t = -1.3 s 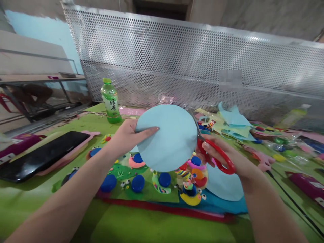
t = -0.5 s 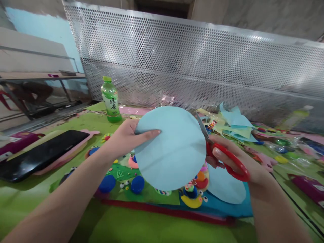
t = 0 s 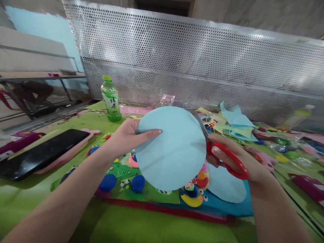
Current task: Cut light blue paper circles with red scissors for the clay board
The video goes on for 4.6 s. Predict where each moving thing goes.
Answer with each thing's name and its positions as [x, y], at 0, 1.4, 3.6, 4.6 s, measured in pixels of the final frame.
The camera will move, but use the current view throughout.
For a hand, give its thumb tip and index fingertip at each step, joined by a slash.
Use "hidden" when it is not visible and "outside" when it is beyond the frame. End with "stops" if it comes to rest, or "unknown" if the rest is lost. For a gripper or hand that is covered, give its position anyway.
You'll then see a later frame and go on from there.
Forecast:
light blue paper circle: [171, 148] [169, 151] [166, 160] [167, 168]
red-handled scissors: [214, 148] [212, 148] hidden [210, 153]
left hand: [161, 132]/[157, 138] [162, 135]/[157, 140] [163, 140]/[158, 143] [166, 146]/[162, 148]

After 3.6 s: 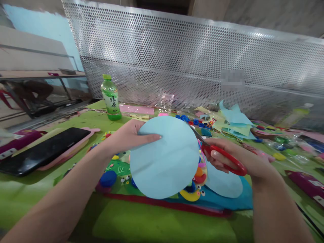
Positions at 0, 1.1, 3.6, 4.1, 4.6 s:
light blue paper circle: [165, 157] [165, 164] [173, 127] [170, 137] [173, 142]
red-handled scissors: hidden [207, 150] [212, 131] [217, 130] [222, 129]
left hand: [162, 137]/[157, 140] [165, 143]/[160, 145] [155, 127]/[151, 133] [157, 133]/[156, 135] [154, 140]/[151, 143]

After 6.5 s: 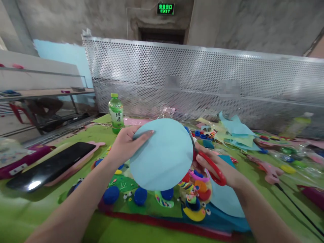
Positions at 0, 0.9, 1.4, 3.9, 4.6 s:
light blue paper circle: [162, 154] [160, 166] [160, 166] [161, 168] [165, 169]
red-handled scissors: [205, 152] [203, 157] [203, 158] [207, 161] [212, 164]
left hand: [154, 131]/[147, 140] [158, 141]/[152, 147] [158, 141]/[151, 148] [158, 142]/[149, 149] [155, 142]/[144, 151]

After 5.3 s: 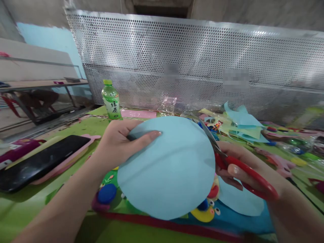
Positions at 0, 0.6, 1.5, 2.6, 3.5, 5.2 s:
light blue paper circle: [167, 167] [165, 167] [162, 169] [171, 147] [182, 156] [172, 174]
red-handled scissors: [227, 161] [224, 159] [225, 153] outside [254, 134] [215, 152]
left hand: [156, 134]/[142, 145] [155, 136]/[139, 147] [157, 136]/[139, 148] [149, 121]/[143, 134] unknown
right hand: [228, 169]/[226, 170] [227, 169]/[222, 169] [226, 162]/[228, 164] outside/[317, 135] [218, 146]/[224, 142] [203, 165]/[211, 156]

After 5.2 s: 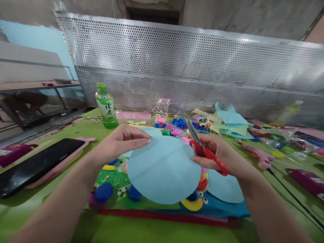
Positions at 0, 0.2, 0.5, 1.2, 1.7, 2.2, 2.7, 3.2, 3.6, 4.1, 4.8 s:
light blue paper circle: [165, 169] [162, 171] [161, 163] [163, 155] [162, 150] stops
red-handled scissors: [201, 148] [202, 150] [219, 141] [220, 151] [218, 151] [217, 150] [216, 150] stops
left hand: [149, 142]/[147, 144] [158, 152]/[144, 159] [153, 142]/[136, 155] [141, 133]/[128, 147] [138, 130]/[130, 143] [137, 130]/[129, 144] [138, 129]/[128, 144] [137, 130]/[127, 143] [138, 129]/[129, 142] [137, 129]/[130, 142] [138, 129]/[132, 140]
right hand: [192, 160]/[198, 152] [190, 161]/[196, 153] [202, 149]/[208, 145] [220, 156]/[213, 163] [218, 159]/[216, 164] [217, 158]/[215, 163] [216, 155]/[214, 161] [216, 155]/[215, 161] [214, 156]/[215, 161] [212, 154]/[212, 161] [208, 155]/[217, 159]

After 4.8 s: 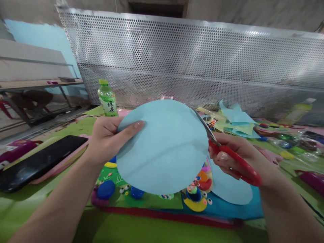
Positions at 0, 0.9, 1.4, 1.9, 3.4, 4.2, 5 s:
light blue paper circle: [163, 147] [162, 154] [162, 160] [160, 160] [160, 169] [154, 180] [155, 180]
red-handled scissors: [220, 149] [221, 151] [219, 152] [217, 152] [214, 153] [216, 156] [216, 160]
left hand: [140, 126]/[134, 138] [145, 131]/[129, 146] [148, 133]/[130, 147] [147, 133]/[128, 148] [150, 139]/[132, 154] [150, 143]/[135, 155] [151, 144]/[136, 157]
right hand: [214, 154]/[223, 159] [218, 159]/[220, 163] [215, 160]/[214, 162] [211, 158]/[211, 161] [206, 165]/[212, 164] [208, 167]/[219, 166] [213, 176]/[217, 174]

